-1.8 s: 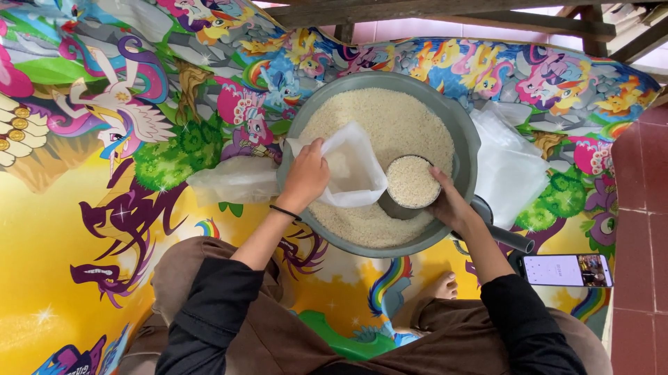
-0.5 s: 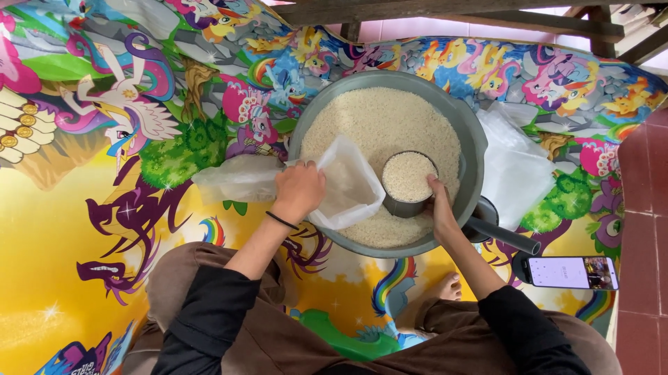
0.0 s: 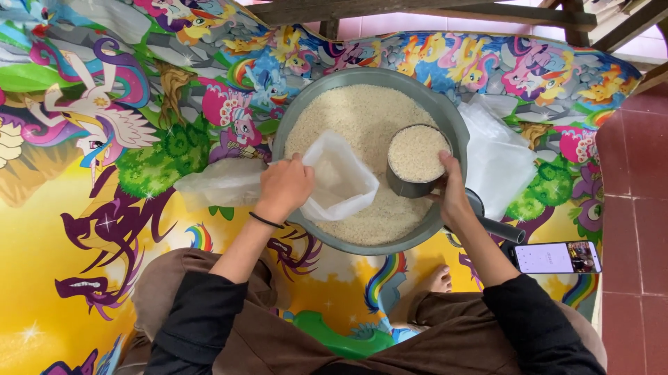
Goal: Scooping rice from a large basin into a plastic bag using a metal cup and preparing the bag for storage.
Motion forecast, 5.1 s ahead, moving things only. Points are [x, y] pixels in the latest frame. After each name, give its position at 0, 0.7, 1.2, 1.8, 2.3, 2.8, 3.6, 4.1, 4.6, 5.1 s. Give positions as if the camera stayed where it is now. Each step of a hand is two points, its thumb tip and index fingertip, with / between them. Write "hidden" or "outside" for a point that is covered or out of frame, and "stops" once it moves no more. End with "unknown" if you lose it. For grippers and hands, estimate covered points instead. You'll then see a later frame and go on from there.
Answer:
metal cup: [417, 160] [438, 145] [427, 146] [436, 140] [431, 143] [426, 143] stops
translucent plastic bag: [337, 177] [355, 162] [364, 174] [370, 164] [373, 167] [369, 169] [369, 175] stops
left hand: [302, 167]/[293, 161] [326, 151]/[319, 140] [329, 163]/[322, 147] [344, 169]/[329, 153] [348, 176]/[336, 162] [345, 179]/[333, 166] [347, 193]/[328, 174] [348, 196]/[330, 180] stops
right hand: [441, 144]/[432, 159] [470, 128]/[457, 142] [453, 129]/[456, 136] [459, 124]/[474, 125] [445, 126]/[471, 123] [438, 124]/[466, 121] [430, 128]/[464, 119] [427, 132]/[464, 116] [427, 132]/[466, 113] [436, 139]/[454, 130]

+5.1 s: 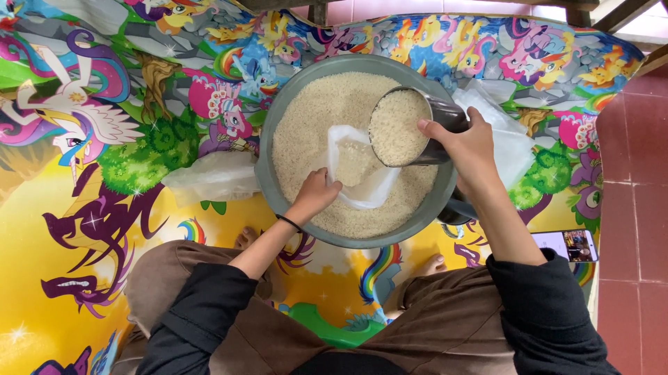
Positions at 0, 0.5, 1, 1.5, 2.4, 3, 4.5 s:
metal cup: [415, 127] [410, 141] [410, 136] [413, 129] [412, 128] [410, 130] [410, 124]
left hand: [339, 185]/[324, 172] [341, 185]/[325, 172] [339, 186]/[326, 174] [324, 179]/[323, 173] [327, 177]/[320, 167] [325, 182]/[320, 164] [327, 191]/[322, 157]
right hand: [426, 125]/[444, 115] [398, 145]/[454, 111] [401, 138]/[456, 106] [400, 135]/[464, 100] [400, 134]/[463, 98] [395, 137]/[459, 96] [390, 134]/[453, 83]

